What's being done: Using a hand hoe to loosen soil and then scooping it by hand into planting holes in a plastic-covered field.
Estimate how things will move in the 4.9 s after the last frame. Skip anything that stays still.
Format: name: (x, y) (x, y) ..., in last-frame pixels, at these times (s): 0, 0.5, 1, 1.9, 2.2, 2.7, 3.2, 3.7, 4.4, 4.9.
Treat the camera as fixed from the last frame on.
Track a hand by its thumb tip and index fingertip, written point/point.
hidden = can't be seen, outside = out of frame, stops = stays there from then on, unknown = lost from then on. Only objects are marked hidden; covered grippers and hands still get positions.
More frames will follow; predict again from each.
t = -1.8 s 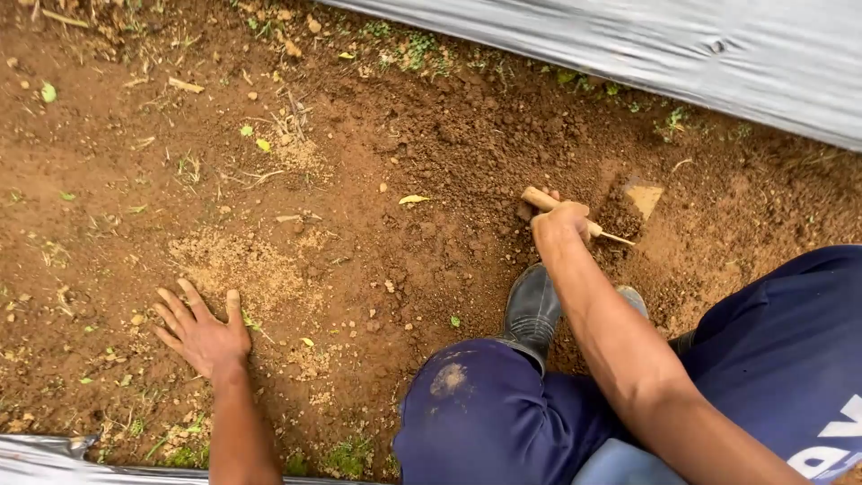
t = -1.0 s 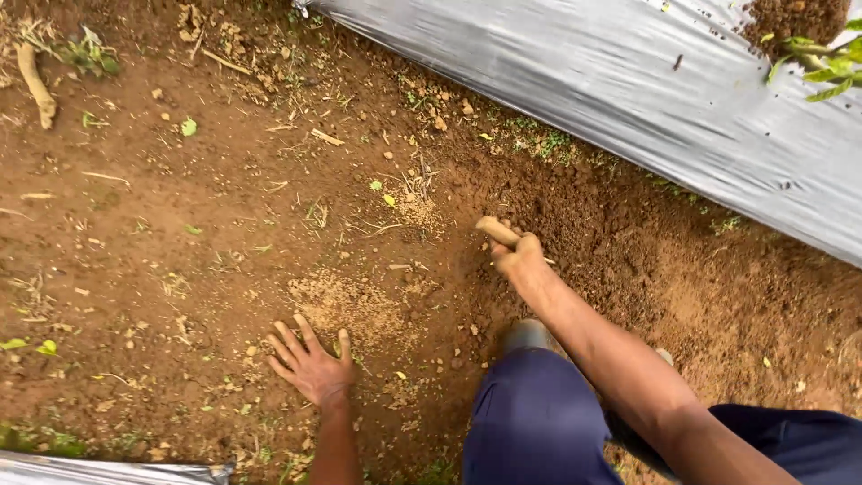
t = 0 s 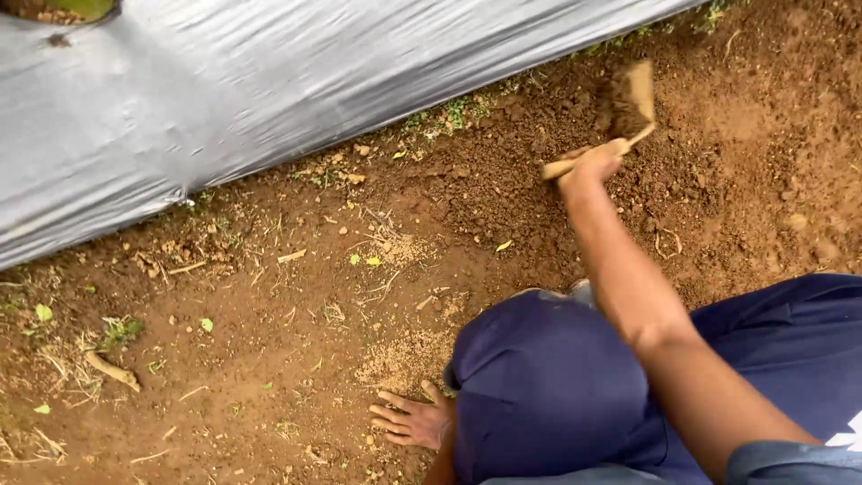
hand hoe with wooden handle: (624, 140) (595, 183) (544, 213) (491, 213) (639, 211) (499, 216) (632, 167) stops
left hand: (427, 383)/(380, 395) (385, 368)/(369, 351) (417, 209)/(385, 187) (414, 215)/(381, 190) (419, 213)/(382, 189) (425, 216)/(389, 190) (432, 208)/(397, 190) (467, 178)/(423, 176) (446, 161)/(419, 186) (458, 156)/(432, 166)
right hand: (622, 147)/(598, 141) (612, 189)/(595, 181) (556, 215)/(543, 216) (491, 229)/(490, 222) (656, 223)/(638, 217) (498, 237)/(499, 234) (584, 134)/(620, 112) (490, 159)/(478, 154) (487, 141)/(480, 146) (481, 186)/(465, 183)

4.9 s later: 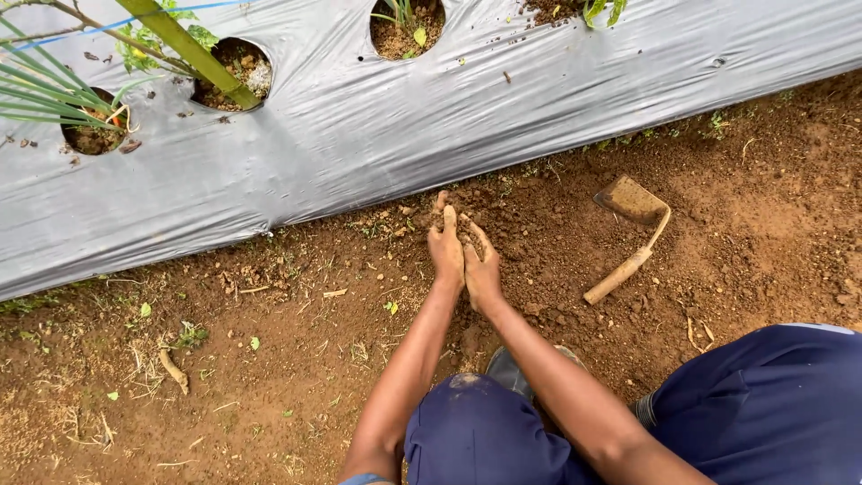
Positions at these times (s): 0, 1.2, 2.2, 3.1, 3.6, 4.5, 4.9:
handful of brown soil: hidden hidden hidden (477, 246) (450, 187) (396, 29) (401, 36)
left hand: (456, 206)/(442, 219) (452, 254)/(444, 225) (467, 236)/(455, 237) (460, 238)/(458, 225) (407, 165)/(424, 160) outside (379, 31)/(365, 11)
right hand: (479, 236)/(471, 237) (481, 218)/(484, 205) (503, 257)/(492, 253) (495, 232)/(483, 225) (480, 154)/(460, 151) outside/(448, 3) (422, 8)/(434, 16)

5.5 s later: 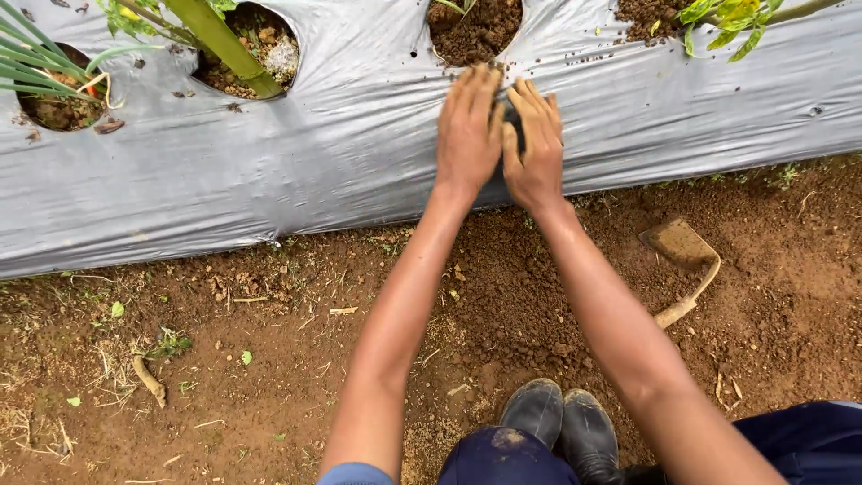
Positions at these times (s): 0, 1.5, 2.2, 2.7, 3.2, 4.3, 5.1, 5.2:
handful of brown soil: hidden hidden (533, 271) (484, 29) (483, 39) (488, 45) stops
left hand: (504, 107)/(496, 70) (497, 304)/(486, 277) (496, 247)/(507, 242) outside outside (493, 114)/(483, 81) (505, 297)/(480, 265) (537, 326)/(515, 285)
right hand: (509, 123)/(510, 90) (535, 278)/(555, 248) (554, 236)/(522, 223) outside outside (511, 81)/(515, 45) (531, 273)/(531, 254) (542, 284)/(543, 267)

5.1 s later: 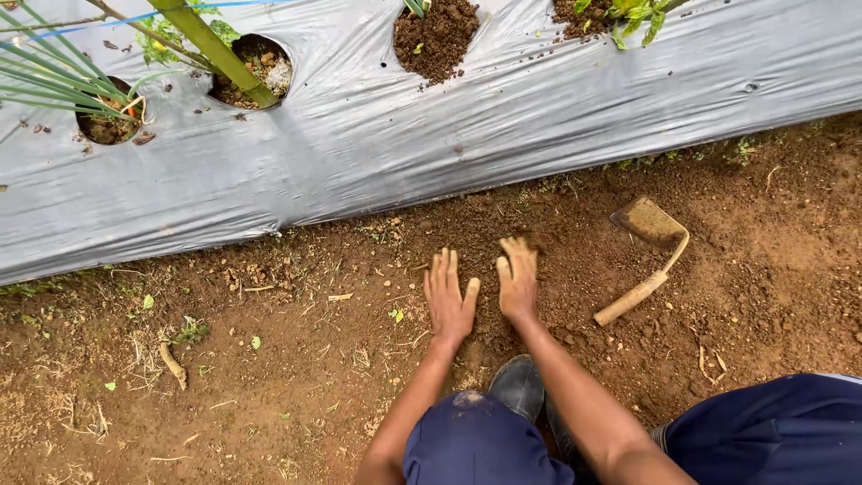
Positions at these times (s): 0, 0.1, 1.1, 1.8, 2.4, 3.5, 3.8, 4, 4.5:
hand hoe with wooden handle: (660, 268) (660, 268) (515, 281) (456, 252) (519, 254) (600, 270) (515, 289) (554, 284) (539, 289)
left hand: (478, 279)/(456, 253) (507, 304)/(488, 269) (413, 312)/(386, 290) (411, 311)/(373, 293) (452, 294)/(422, 266) (462, 280)/(443, 274) (435, 265)/(426, 259) (450, 265)/(432, 261) (440, 236)/(422, 232)
right hand: (503, 257)/(505, 242) (513, 267)/(514, 252) (504, 282)/(504, 285) (448, 264)/(446, 265) (513, 273)/(521, 277) (578, 267)/(580, 269) (505, 295)/(505, 297) (539, 284)/(538, 285) (525, 290)/(526, 290)

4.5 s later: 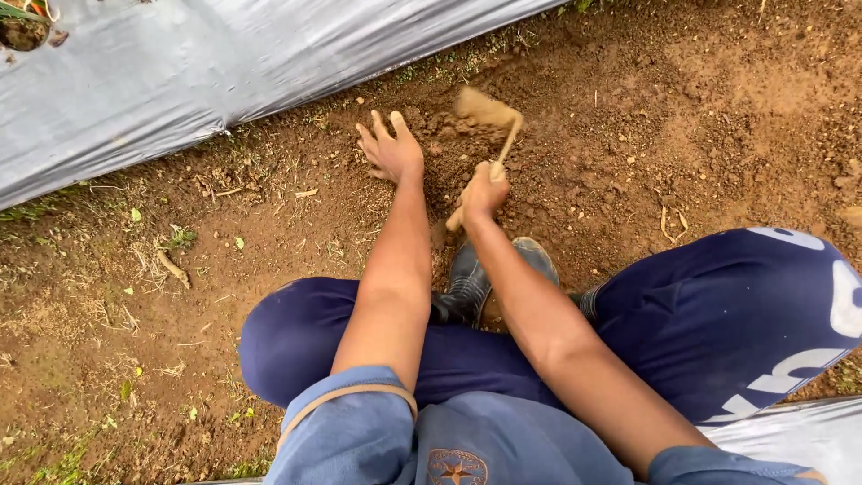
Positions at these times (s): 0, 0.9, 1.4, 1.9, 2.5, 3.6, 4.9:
hand hoe with wooden handle: (497, 160) (521, 138) (589, 116) (612, 134) stops
left hand: (395, 116)/(379, 114) (394, 139)/(372, 143) (401, 135)/(385, 131) (425, 159)/(409, 159) (440, 110)/(424, 135) (470, 119)/(460, 124) (427, 150)/(428, 153)
right hand: (485, 165)/(488, 165) (502, 139)/(511, 143) (568, 117)/(598, 122) (445, 151)/(451, 130) (466, 116)/(480, 101) (474, 119)/(483, 115) (465, 110)/(462, 118)

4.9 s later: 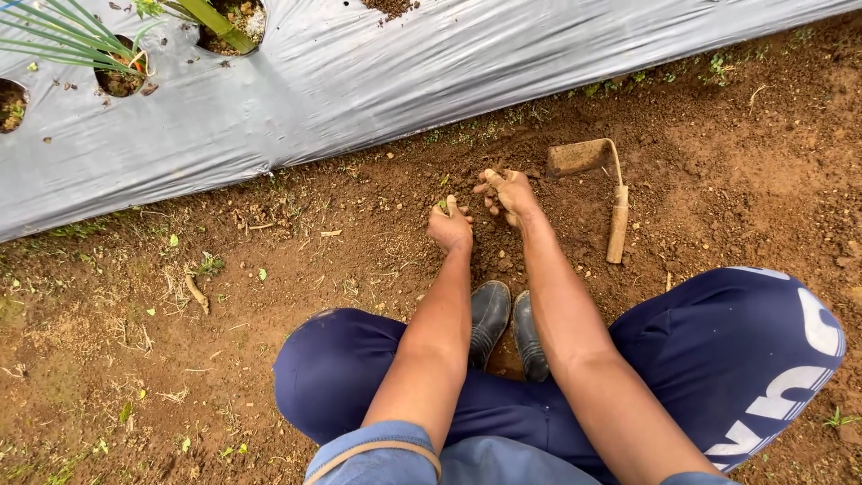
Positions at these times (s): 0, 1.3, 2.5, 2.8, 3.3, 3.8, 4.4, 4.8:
left hand: (452, 201)/(452, 204) (488, 200)/(458, 210) (466, 177)/(450, 202) (479, 209)/(444, 223) (463, 195)/(451, 213) (446, 195)/(427, 187) (463, 198)/(445, 197) (441, 169)/(451, 190)
right hand: (489, 168)/(486, 175) (507, 198)/(497, 188) (482, 163)/(481, 194) (494, 202)/(509, 187) (492, 194)/(495, 194) (488, 163)/(484, 158) (487, 197)/(490, 191) (504, 157)/(507, 178)

